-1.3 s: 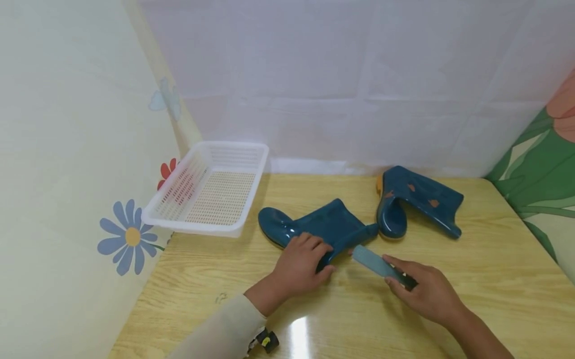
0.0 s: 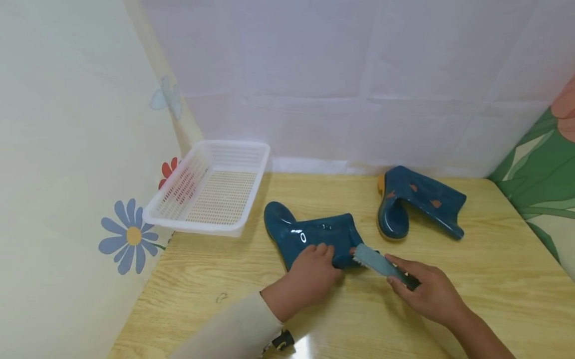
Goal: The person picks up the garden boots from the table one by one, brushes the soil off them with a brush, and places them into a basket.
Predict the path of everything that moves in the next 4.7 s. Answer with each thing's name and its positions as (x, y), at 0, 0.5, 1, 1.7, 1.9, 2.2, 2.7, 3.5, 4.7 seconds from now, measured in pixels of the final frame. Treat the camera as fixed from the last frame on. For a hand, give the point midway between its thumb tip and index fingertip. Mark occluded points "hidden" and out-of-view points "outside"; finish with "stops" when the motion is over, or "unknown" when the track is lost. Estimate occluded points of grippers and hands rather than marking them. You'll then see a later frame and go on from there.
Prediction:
dark teal rubber boot: (313, 236) (315, 233) (319, 217) (315, 208) (313, 209) (312, 213) (305, 212) (319, 221) (315, 221)
light blue scrub brush: (385, 266) (394, 260) (398, 259) (396, 261) (396, 261) (395, 261) (395, 261) (396, 262) (376, 258)
left hand: (325, 277) (325, 260) (320, 247) (305, 224) (307, 227) (301, 230) (292, 228) (293, 232) (289, 227)
right hand: (377, 268) (388, 264) (392, 262) (390, 263) (390, 264) (389, 264) (389, 265) (389, 265) (372, 261)

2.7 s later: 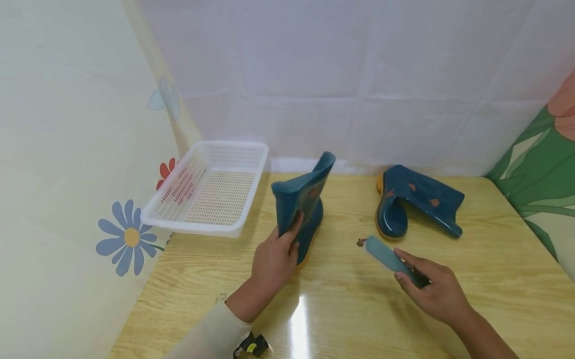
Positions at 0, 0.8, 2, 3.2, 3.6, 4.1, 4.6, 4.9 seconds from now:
dark teal rubber boot: (304, 211) (318, 221) (314, 220) stops
light blue scrub brush: (394, 260) (395, 261) (375, 258) (339, 245) (344, 248) (347, 247) (339, 245) (342, 245)
right hand: (388, 264) (389, 264) (371, 261) (335, 249) (340, 251) (345, 251) (335, 249) (339, 250)

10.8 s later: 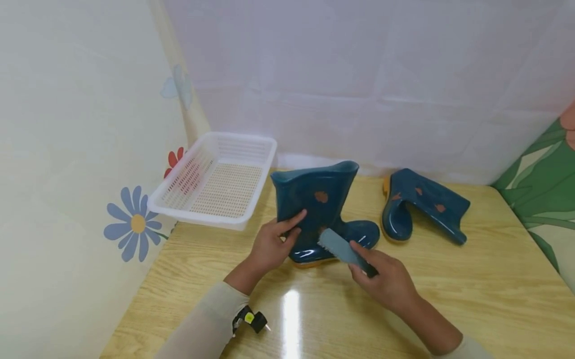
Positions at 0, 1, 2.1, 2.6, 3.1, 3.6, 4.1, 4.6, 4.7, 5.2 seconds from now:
light blue scrub brush: (346, 251) (345, 264) (350, 274) (351, 244) (349, 228) (348, 221) (347, 226) (350, 229) stops
right hand: (342, 255) (339, 268) (344, 276) (345, 246) (346, 233) (344, 226) (342, 230) (347, 234) stops

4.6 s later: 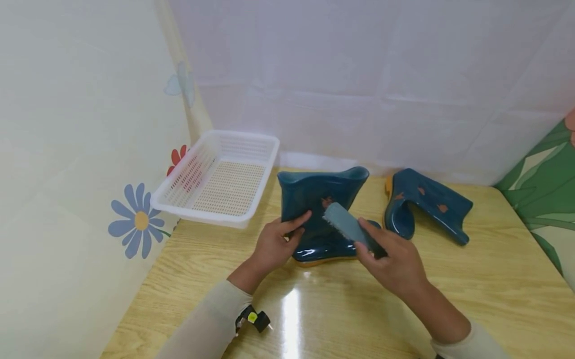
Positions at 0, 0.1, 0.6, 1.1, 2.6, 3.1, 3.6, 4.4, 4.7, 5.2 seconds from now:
dark teal rubber boot: (324, 217) (324, 218) (323, 217) (319, 213) (322, 218) (322, 215) (322, 214) (313, 211) (309, 209) (304, 204)
light blue scrub brush: (353, 228) (355, 229) (356, 226) (346, 225) (346, 224) (343, 242) (349, 260) (365, 272) (368, 272) (370, 273)
left hand: (298, 223) (297, 222) (297, 222) (296, 223) (297, 225) (296, 222) (298, 224) (289, 220) (286, 219) (283, 216)
right hand: (350, 233) (351, 234) (352, 230) (343, 229) (342, 229) (341, 246) (343, 264) (358, 274) (361, 276) (364, 276)

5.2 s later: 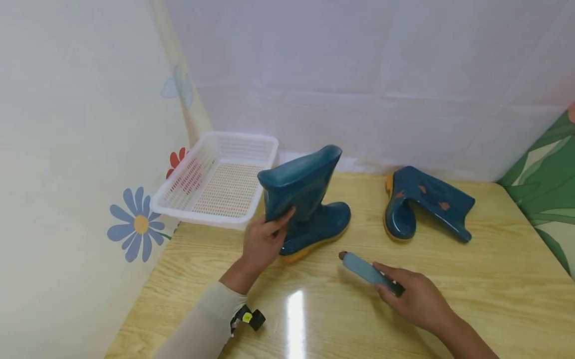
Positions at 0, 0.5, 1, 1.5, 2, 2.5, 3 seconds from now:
dark teal rubber boot: (303, 204) (302, 201) (297, 192) (295, 185) (288, 176) (277, 167) (266, 160)
left hand: (282, 217) (280, 212) (277, 204) (273, 195) (266, 187) (256, 179) (246, 173)

